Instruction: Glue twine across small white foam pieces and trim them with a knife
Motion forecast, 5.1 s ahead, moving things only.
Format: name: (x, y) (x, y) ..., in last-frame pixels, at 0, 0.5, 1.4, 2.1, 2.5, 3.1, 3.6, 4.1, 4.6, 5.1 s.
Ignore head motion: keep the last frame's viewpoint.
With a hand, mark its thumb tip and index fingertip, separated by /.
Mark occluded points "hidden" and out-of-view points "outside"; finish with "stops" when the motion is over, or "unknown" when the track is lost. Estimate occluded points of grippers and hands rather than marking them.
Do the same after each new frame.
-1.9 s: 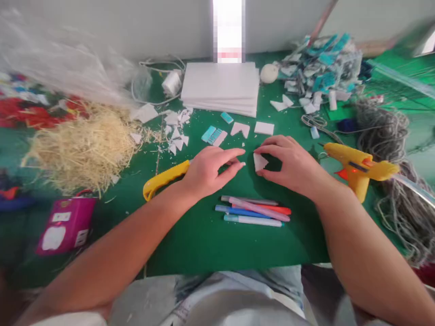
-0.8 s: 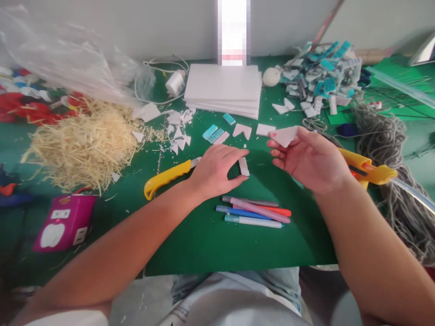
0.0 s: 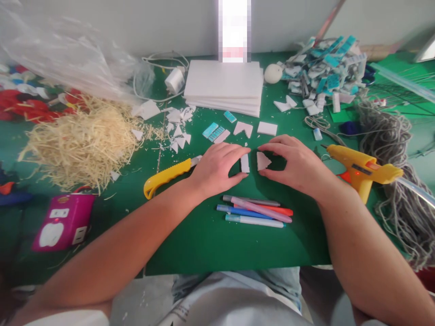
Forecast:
white foam strip with striped back: (245, 163) (245, 162) (245, 162) (262, 144) (278, 133) (243, 165) stops
white foam strip with teal back: (216, 133) (217, 133) (218, 133) (230, 145) (230, 148) (231, 157) (232, 158) (232, 158) (232, 158) (216, 161)
white foam strip with printed back: (222, 137) (222, 137) (222, 137) hidden hidden hidden (223, 140) (251, 146) (257, 144) (260, 145)
left hand: (243, 170)/(250, 152) (216, 144)/(219, 134) (207, 137)/(218, 129) (219, 151)/(230, 137) (219, 153)/(232, 140) (222, 153)/(227, 136) (212, 146)/(220, 131) (247, 155)/(244, 144) (228, 158)/(235, 139) (214, 164)/(218, 159)
right hand: (260, 168)/(254, 151) (258, 163)/(256, 150) (257, 162)/(254, 151) (261, 143)/(254, 122) (276, 138)/(270, 118) (245, 168)/(240, 139) (250, 159)/(249, 132) (244, 164)/(251, 135) (255, 158)/(254, 139) (257, 157)/(257, 137)

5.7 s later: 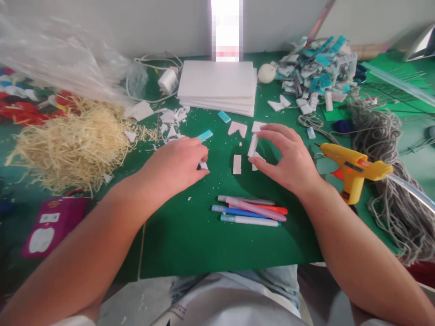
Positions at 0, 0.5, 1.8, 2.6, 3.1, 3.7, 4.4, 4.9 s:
white foam strip with striped back: (237, 164) (237, 164) (237, 164) (237, 164) (237, 164) (237, 164) (274, 128) (242, 157)
white foam strip with teal back: (203, 165) (213, 176) (223, 164) (223, 164) (223, 164) (223, 164) (224, 163) (208, 131)
white foam strip with printed back: (253, 146) (251, 149) (247, 163) stops
white foam strip with teal back: (205, 136) (205, 136) (203, 136) (216, 147) (215, 148) (210, 157) (208, 160) (205, 163)
left hand: (201, 169)/(199, 167) (207, 180)/(209, 176) (198, 138)/(200, 131) (205, 147)/(208, 138) (206, 154)/(221, 136) (202, 161)/(206, 154) (222, 170)/(227, 152) (207, 119)/(215, 129)
right hand: (253, 157)/(251, 138) (253, 159)/(249, 141) (247, 169)/(242, 149) (246, 167)/(243, 145) (246, 167)/(241, 147) (246, 172)/(239, 150) (287, 124)/(256, 133) (240, 167)/(240, 149)

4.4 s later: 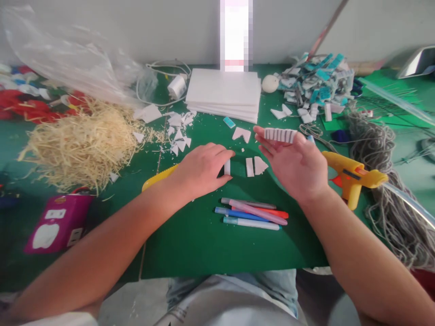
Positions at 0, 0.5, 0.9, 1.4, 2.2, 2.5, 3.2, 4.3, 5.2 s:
white foam strip with striped back: (279, 135) (246, 161) (242, 165) stops
white foam strip with teal back: (228, 167) (216, 136) (221, 144) (223, 162) (223, 162) (223, 162) (228, 163) (233, 166) (234, 165)
white foam strip with teal back: (213, 163) (212, 165) (212, 165) (209, 163) (211, 148) (214, 163) (220, 167) (225, 168) (226, 166)
left hand: (225, 173)/(231, 155) (216, 125)/(222, 133) (224, 147)/(220, 132) (206, 170)/(212, 146) (213, 155)/(217, 129) (212, 170)/(221, 146) (213, 175)/(230, 152) (226, 174)/(236, 155) (226, 130)/(226, 119)
right hand: (290, 132)/(261, 139) (243, 171)/(244, 154) (244, 172)/(239, 158) (243, 175)/(237, 160) (244, 173)/(238, 157) (243, 174)/(236, 159) (250, 173)/(242, 156) (255, 171)/(249, 154) (258, 163)/(250, 152)

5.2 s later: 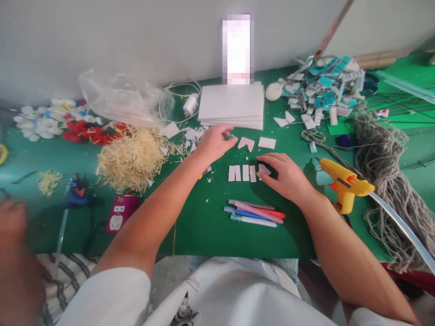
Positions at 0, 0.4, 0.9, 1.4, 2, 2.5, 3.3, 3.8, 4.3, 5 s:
short teal foam piece: (230, 137) (222, 169) (216, 167) hidden hidden hidden (221, 132) stops
V-notched white foam piece: (247, 142) (247, 142) (247, 142) (247, 142) (247, 143) (240, 143) (224, 186) (221, 174) stops
yellow utility knife: (184, 186) (184, 186) (184, 186) (184, 186) (184, 186) (184, 186) (184, 186) (184, 186) (193, 177) (180, 185)
left hand: (231, 141)/(231, 130) (218, 161)/(224, 160) (214, 173)/(219, 162) (241, 135)/(247, 121) (249, 139)/(242, 136) (237, 150)/(240, 134) (220, 191)/(220, 179) (215, 178)/(223, 166) (193, 180)/(194, 169) (177, 188)/(179, 179)

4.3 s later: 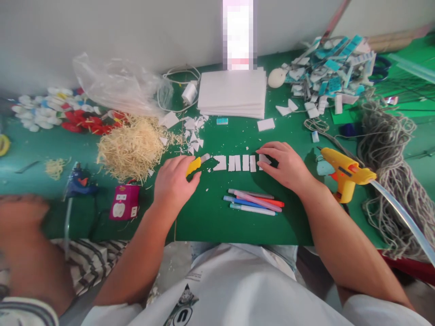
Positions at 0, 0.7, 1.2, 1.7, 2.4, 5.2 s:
yellow utility knife: (193, 166) (181, 174) (183, 175) stops
length of twine: hidden hidden hidden hidden (353, 136) (193, 172)
left hand: (194, 169)/(195, 159) (178, 177)/(179, 169) (242, 139)/(245, 143) (317, 116)/(320, 119) (316, 69)/(333, 79) unknown
right hand: (258, 161)/(252, 155) (257, 161)/(251, 156) (258, 156)/(251, 153) (263, 151)/(261, 141) (310, 137)/(340, 111) (251, 185)/(244, 194)

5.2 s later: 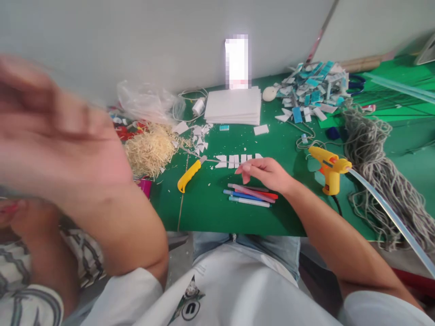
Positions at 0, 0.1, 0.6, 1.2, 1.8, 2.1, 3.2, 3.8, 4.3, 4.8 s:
length of twine: (197, 157) (192, 160) (205, 197) (244, 165) (232, 155) (226, 156) (207, 168) (205, 170) (209, 163) (212, 157)
right hand: (241, 165)/(238, 180) (248, 152)/(241, 169) (244, 162)/(243, 162) (239, 166)/(248, 177) (254, 146)/(254, 160) (256, 153)/(253, 158) (237, 177)/(234, 176) (233, 182)/(228, 175) (231, 184)/(226, 175) (235, 175)/(235, 178)

